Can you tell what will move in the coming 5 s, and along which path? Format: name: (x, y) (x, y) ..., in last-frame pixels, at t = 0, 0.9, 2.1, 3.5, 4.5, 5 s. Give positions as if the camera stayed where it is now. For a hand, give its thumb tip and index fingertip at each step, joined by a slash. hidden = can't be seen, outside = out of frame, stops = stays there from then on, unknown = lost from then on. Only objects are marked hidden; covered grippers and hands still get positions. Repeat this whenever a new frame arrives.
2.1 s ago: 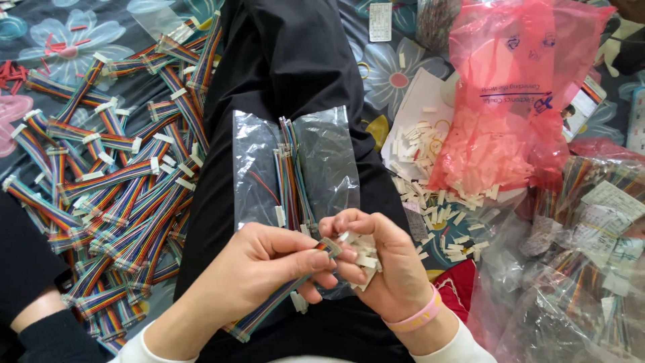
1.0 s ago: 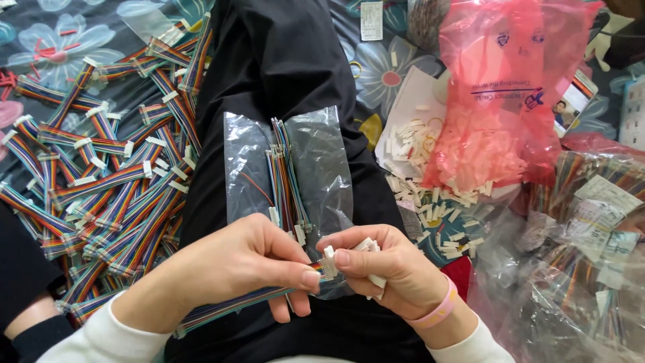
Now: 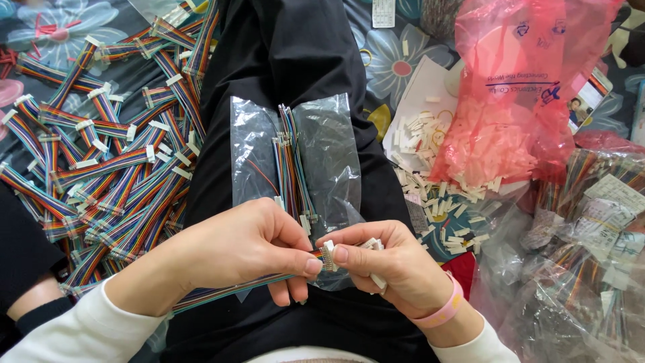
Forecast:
rainbow ribbon cable: (250, 284) (247, 287) (275, 255) hidden hidden hidden
rainbow ribbon cable: hidden hidden hidden (305, 196) (299, 203) (285, 269)
handful of white plastic connectors: (374, 260) (366, 258) (364, 256) (353, 284) (352, 278) (389, 270)
left hand: (315, 270)/(311, 285) (312, 268)/(301, 286) (306, 255)/(293, 275) (325, 277)/(316, 260) (309, 223)/(327, 232) (318, 221)/(330, 235)
right hand: (341, 254)/(326, 248) (334, 255)/(326, 248) (333, 249)/(327, 236) (323, 259)/(322, 274) (321, 282)/(314, 286) (364, 231)/(338, 229)

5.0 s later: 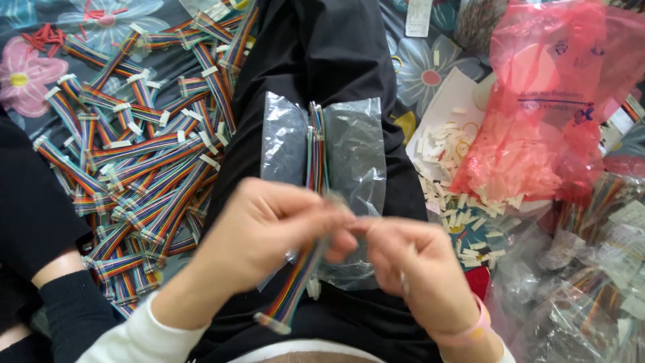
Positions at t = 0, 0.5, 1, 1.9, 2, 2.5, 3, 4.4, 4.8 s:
rainbow ribbon cable: (302, 267) (302, 283) (303, 290) (296, 284) (297, 283) (296, 281) (291, 292) (282, 283) (266, 279)
handful of white plastic connectors: (403, 277) (402, 241) (390, 261) (387, 262) (387, 261) (391, 255) (385, 256) (391, 262) (391, 257)
left hand: (339, 222)/(348, 237) (348, 248)/(358, 254) (347, 258)/(360, 265) (342, 254)/(352, 263) (339, 252)/(349, 261) (341, 249)/(347, 261) (340, 249)/(350, 262) (335, 273)/(340, 288) (326, 271)/(324, 286)
right hand: (380, 235)/(353, 232) (362, 222)/(351, 231) (366, 222)/(355, 235) (361, 225)/(347, 236) (364, 222)/(345, 232) (364, 230)/(351, 230) (350, 233)/(335, 234) (356, 254)/(343, 248) (360, 265)/(347, 257)

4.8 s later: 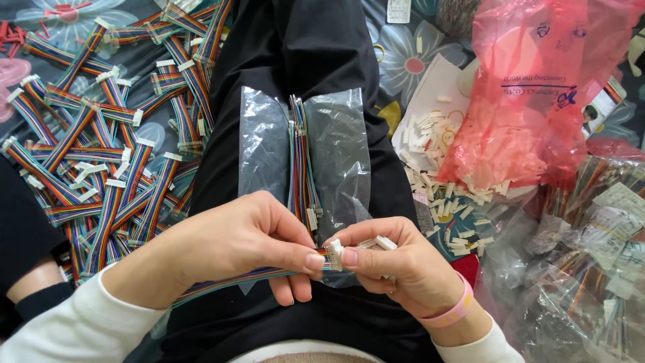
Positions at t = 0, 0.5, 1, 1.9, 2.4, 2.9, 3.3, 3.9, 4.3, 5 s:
rainbow ribbon cable: (254, 276) (250, 275) (248, 279) (251, 274) (270, 251) (278, 248) (214, 226) (90, 183) stops
rainbow ribbon cable: hidden hidden hidden hidden hidden hidden (295, 186) (313, 190) (314, 182) (283, 279)
handful of white plastic connectors: (381, 249) (379, 246) (372, 244) (363, 252) (365, 244) (360, 244) (379, 242) (344, 257) (362, 261) (383, 229)
left hand: (314, 265)/(314, 280) (315, 264)/(311, 277) (311, 266)/(310, 278) (301, 262)/(293, 283) (309, 257)/(297, 275) (307, 250)/(297, 272) (203, 173)/(196, 147) (320, 227)/(303, 244) (327, 251)/(347, 239) (328, 235)/(332, 256)
right hand: (349, 258)/(337, 251) (346, 254)/(335, 247) (339, 252)/(331, 244) (327, 258)/(320, 251) (334, 247)/(329, 238) (329, 242)/(322, 233) (382, 192)/(347, 213) (317, 258)/(307, 254) (332, 265)/(325, 270) (341, 221)/(324, 215)

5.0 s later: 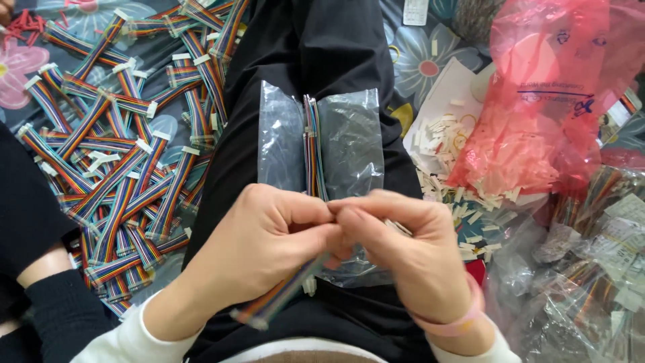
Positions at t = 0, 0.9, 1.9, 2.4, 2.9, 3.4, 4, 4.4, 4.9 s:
rainbow ribbon cable: (292, 277) (275, 268) (279, 277) (283, 279) (285, 287) (273, 293) (259, 299) (261, 294) (261, 289)
handful of white plastic connectors: (395, 232) (363, 249) (379, 276) (371, 272) (375, 285) (381, 292) (389, 301) (391, 293) (394, 290)
left hand: (340, 235)/(342, 256) (320, 232)/(335, 242) (336, 258)/(344, 270) (334, 261)/(348, 265) (333, 259)/(343, 271) (319, 333)/(321, 344) (323, 297)/(320, 314) (325, 291)/(322, 309) (325, 287)/(321, 302)
right hand: (353, 221)/(335, 215) (370, 215)/(322, 196) (354, 236)/(340, 244) (360, 236)/(340, 243) (353, 255)/(329, 225) (351, 327)/(344, 319) (356, 282)/(346, 275) (360, 276)/(350, 269) (361, 276)/(351, 268)

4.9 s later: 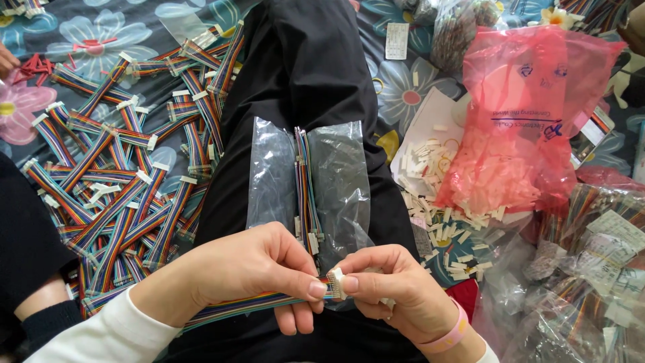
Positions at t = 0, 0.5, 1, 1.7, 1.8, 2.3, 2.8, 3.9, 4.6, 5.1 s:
rainbow ribbon cable: (257, 302) (254, 300) (253, 301) (276, 277) (281, 275) (216, 240) (183, 216) stops
rainbow ribbon cable: hidden hidden hidden hidden hidden hidden (309, 208) (323, 216) (323, 217) (309, 278)
handful of white plastic connectors: (383, 297) (373, 274) (364, 277) (366, 270) (372, 268) (372, 271) hidden hidden (373, 294) (378, 292)
left hand: (316, 295)/(313, 310) (318, 289)/(313, 302) (316, 288)/(309, 306) (315, 279)/(307, 299) (310, 279)/(306, 293) (261, 240)/(269, 248) (301, 265)/(298, 267) (321, 259)/(320, 260) (338, 253)/(353, 253) (340, 241)/(355, 248)
right hand: (352, 285)/(342, 278) (348, 279)/(338, 271) (334, 282)/(326, 277) (339, 272)/(333, 264) (345, 267)/(338, 260) (337, 268)/(331, 261) (321, 266)/(333, 270) (367, 279)/(345, 294) (342, 292)/(342, 305) (378, 251)/(354, 254)

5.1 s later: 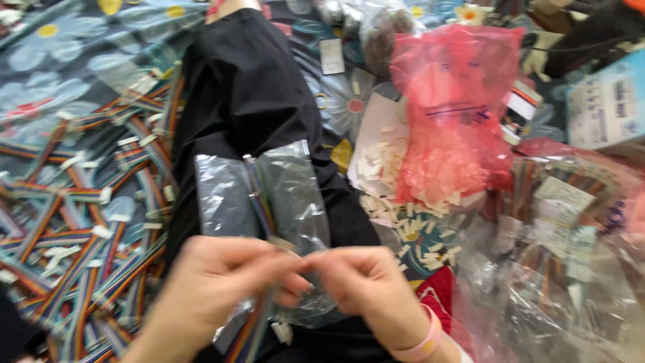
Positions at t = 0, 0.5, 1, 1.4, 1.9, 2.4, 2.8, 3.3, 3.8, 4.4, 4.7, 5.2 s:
rainbow ribbon cable: (260, 308) (265, 329) (261, 319) (260, 314) (263, 311) (271, 312) (269, 309) (270, 330) (237, 340) (229, 341) (229, 339) (227, 335)
handful of white plastic connectors: (337, 305) (340, 302) (343, 299) (344, 297) (341, 293) (326, 288) (333, 316) (338, 302) (350, 292) (345, 288) stops
left hand: (286, 264)/(304, 267) (308, 287)/(317, 295) (300, 280)/(315, 287) (298, 274)/(313, 284) (293, 275)/(307, 284) (304, 312)/(318, 312) (290, 311)/(305, 315) (291, 338)/(296, 348) (293, 321)/(291, 339) (290, 317)/(288, 334) stops
right hand: (328, 265)/(307, 272) (318, 257)/(304, 269) (321, 253)/(301, 263) (326, 247)/(301, 259) (327, 251)/(298, 257) (319, 253)/(307, 245) (306, 278)/(301, 278) (315, 318)/(304, 311) (325, 305)/(313, 298) (321, 301)/(308, 293) (317, 300)/(309, 295) (313, 298)/(306, 291)

